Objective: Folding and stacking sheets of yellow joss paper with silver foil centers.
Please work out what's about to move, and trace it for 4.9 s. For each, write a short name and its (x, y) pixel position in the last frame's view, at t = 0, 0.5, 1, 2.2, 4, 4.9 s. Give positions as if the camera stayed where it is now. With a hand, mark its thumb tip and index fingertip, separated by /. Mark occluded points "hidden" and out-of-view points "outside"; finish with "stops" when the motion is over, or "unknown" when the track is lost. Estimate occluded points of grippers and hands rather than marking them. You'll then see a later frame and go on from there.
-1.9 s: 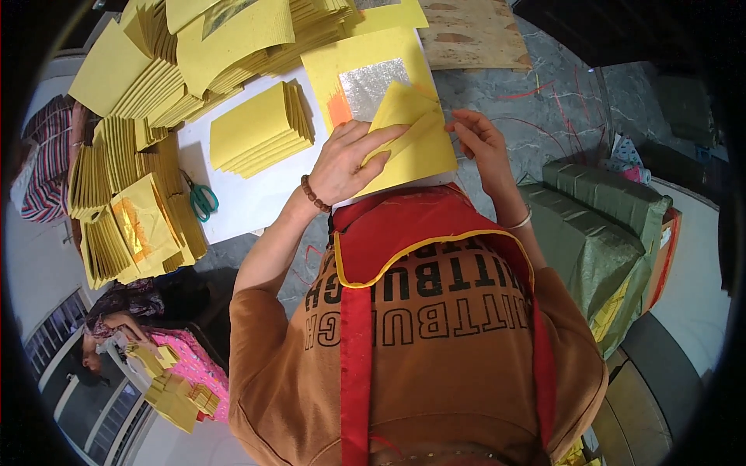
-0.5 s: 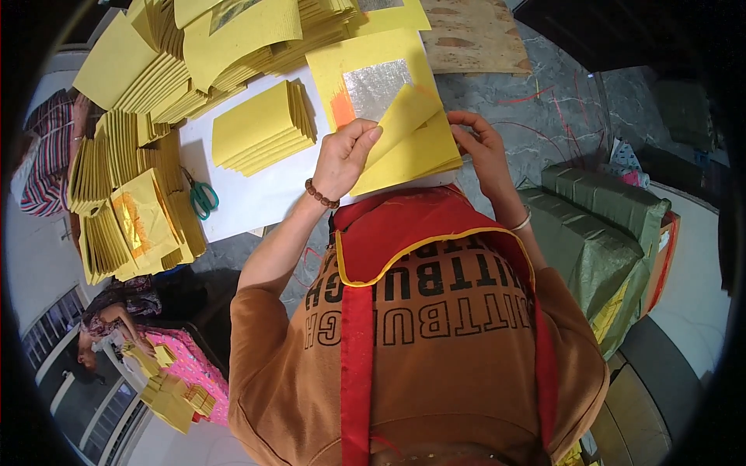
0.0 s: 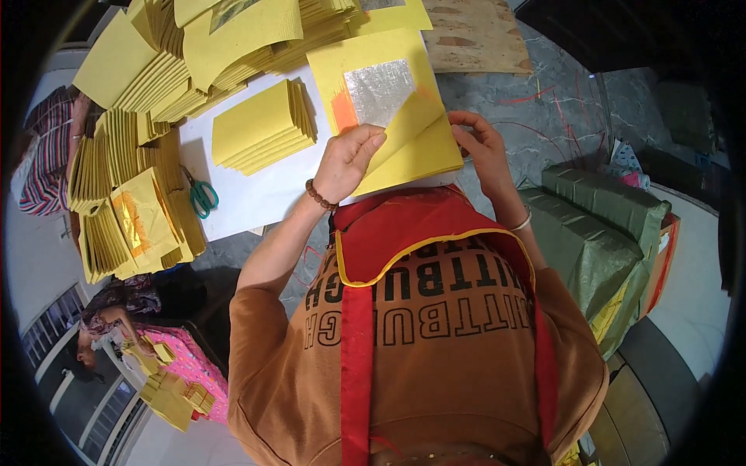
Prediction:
yellow joss paper sheet with silver foil: (385, 107) (384, 104) (385, 101) (386, 116) (387, 120) (255, 119)
left hand: (381, 138)/(381, 139) (381, 139)/(383, 139) (379, 152)/(382, 129) (351, 145)/(346, 132) (390, 174)/(391, 130) (253, 142)/(259, 111)
right hand: (454, 129)/(448, 118) (456, 127)/(448, 116) (430, 130)/(426, 114) (426, 132)/(443, 89) (443, 130)/(443, 113) (448, 121)/(445, 107)

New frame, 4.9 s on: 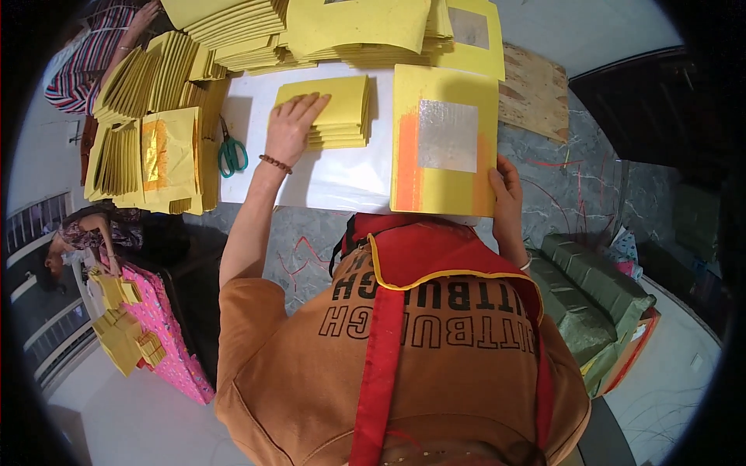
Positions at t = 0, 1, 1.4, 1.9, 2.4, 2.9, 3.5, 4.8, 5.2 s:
left hand: (307, 121)/(325, 95) (343, 150)/(365, 108) (426, 206)/(440, 188) (426, 186)/(427, 184) (424, 180)/(423, 179) (381, 167)/(419, 159) (402, 146)/(399, 140) (431, 199)/(438, 155) (430, 178)/(446, 148)
right hand: (492, 170)/(492, 155) (486, 172)/(485, 160) (487, 167)/(482, 158) (488, 167)/(482, 158) (482, 186)/(483, 167) (475, 179)/(479, 163) (474, 165)/(482, 145) (462, 170)/(498, 144) (487, 167)/(488, 152)

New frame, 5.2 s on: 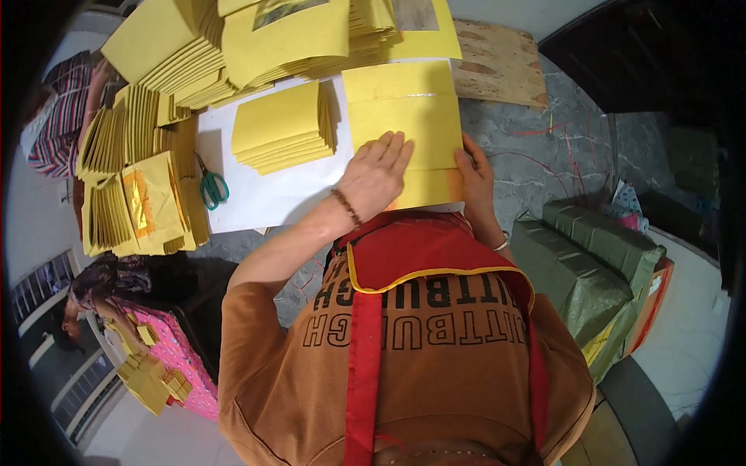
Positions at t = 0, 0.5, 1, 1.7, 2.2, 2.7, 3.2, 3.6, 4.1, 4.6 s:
yellow joss paper sheet with silver foil: (404, 133) (301, 117) (282, 123) (270, 117) stops
yellow joss paper sheet with silver foil: hidden (410, 132) (410, 132) (410, 132) (408, 129) (407, 125) (406, 125) (406, 125) (406, 149) (407, 133)
left hand: (401, 174)/(410, 140) (296, 131)/(308, 101) (279, 161)/(283, 127) (363, 185)/(375, 149) (394, 193)/(392, 187) (389, 180)/(389, 179) (387, 174)/(386, 176) (380, 188)/(390, 162) (362, 179)/(370, 170) (364, 144)/(344, 107)
right hand: (458, 150)/(458, 134) (474, 144)/(466, 132) (456, 154)/(462, 134) (453, 159)/(452, 152) (474, 147)/(450, 151) (471, 146)/(449, 150) (471, 151)/(452, 148) (450, 168)/(451, 149) (447, 180)/(443, 166) (443, 150)/(445, 128)

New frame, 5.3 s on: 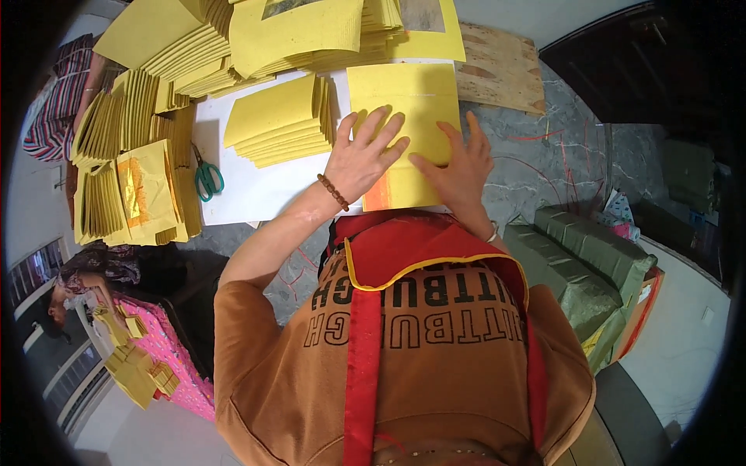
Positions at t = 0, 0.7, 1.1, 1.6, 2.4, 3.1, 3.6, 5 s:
yellow joss paper sheet with silver foil: (406, 132) (411, 132) (416, 136) (282, 103) (293, 106) hidden hidden hidden
stack of folded yellow joss paper: (279, 119) (279, 119) (279, 119) (279, 119) (292, 120) (270, 136) (276, 125) (277, 132)
left hand: (381, 153)/(406, 138) (388, 170)/(398, 143) (385, 157)/(397, 132) (265, 125)/(271, 105) (266, 121)/(271, 127) (267, 171)/(238, 130) (271, 170)/(249, 127) (301, 173)/(276, 137)
right hand: (425, 158)/(443, 128) (461, 149)/(461, 134) (482, 138)/(477, 131) (335, 109)/(344, 90) (306, 112)/(325, 97) (307, 159)/(300, 95) (300, 144)/(303, 99) (282, 167)/(282, 98)

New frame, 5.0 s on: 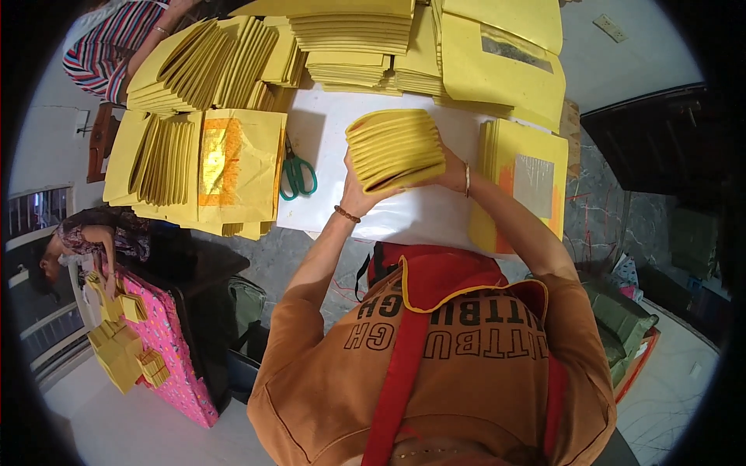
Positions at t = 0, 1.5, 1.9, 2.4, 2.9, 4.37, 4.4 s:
left hand: (398, 197)/(374, 153) (352, 174)/(355, 142) (364, 195)/(317, 116) (368, 185)/(353, 150) (321, 183)/(302, 135) (383, 189)/(364, 143) (382, 189)/(359, 141)
right hand: (406, 189)/(412, 119) (409, 176)/(433, 132) (417, 187)/(432, 132) (412, 178)/(420, 134) (413, 165)/(407, 138) (404, 160)/(405, 119) (404, 162)/(403, 120)

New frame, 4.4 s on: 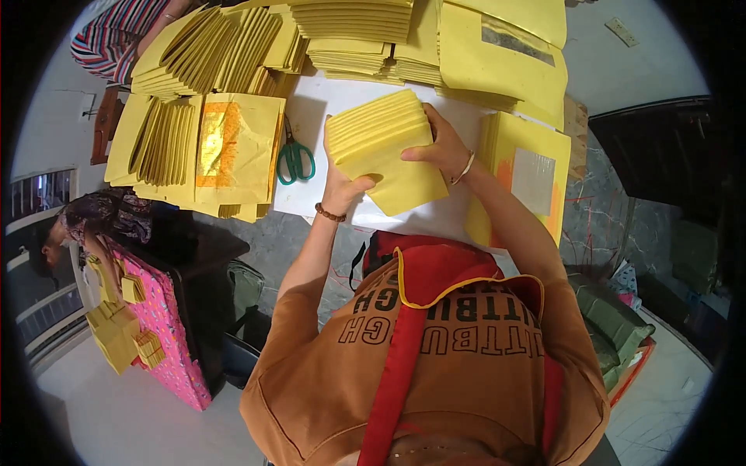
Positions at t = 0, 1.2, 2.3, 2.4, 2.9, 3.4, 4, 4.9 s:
stack of folded yellow joss paper: (385, 148) (399, 150) (554, 190) (554, 189) (573, 198) (557, 190) (609, 165) hidden
left hand: (376, 177)/(357, 130) (307, 201)/(303, 139) (555, 180)/(544, 142) (556, 179)/(544, 143) (569, 178)/(547, 148) (561, 171)/(566, 144) (623, 177)/(595, 104) unknown
right hand: (400, 152)/(402, 110) (433, 194)/(477, 116) (563, 215)/(541, 197) (563, 214)/(542, 197) unknown

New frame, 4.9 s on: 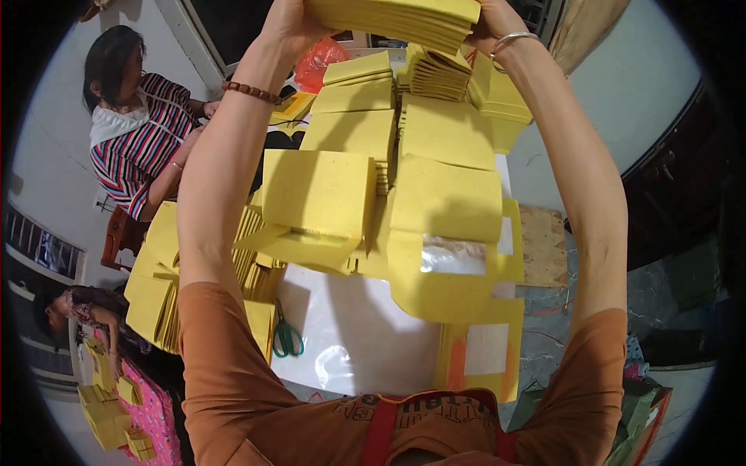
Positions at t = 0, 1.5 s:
stack of folded yellow joss paper: (396, 17) (376, 57)
left hand: outside (363, 44)/(368, 53)
right hand: outside (433, 65)/(437, 60)

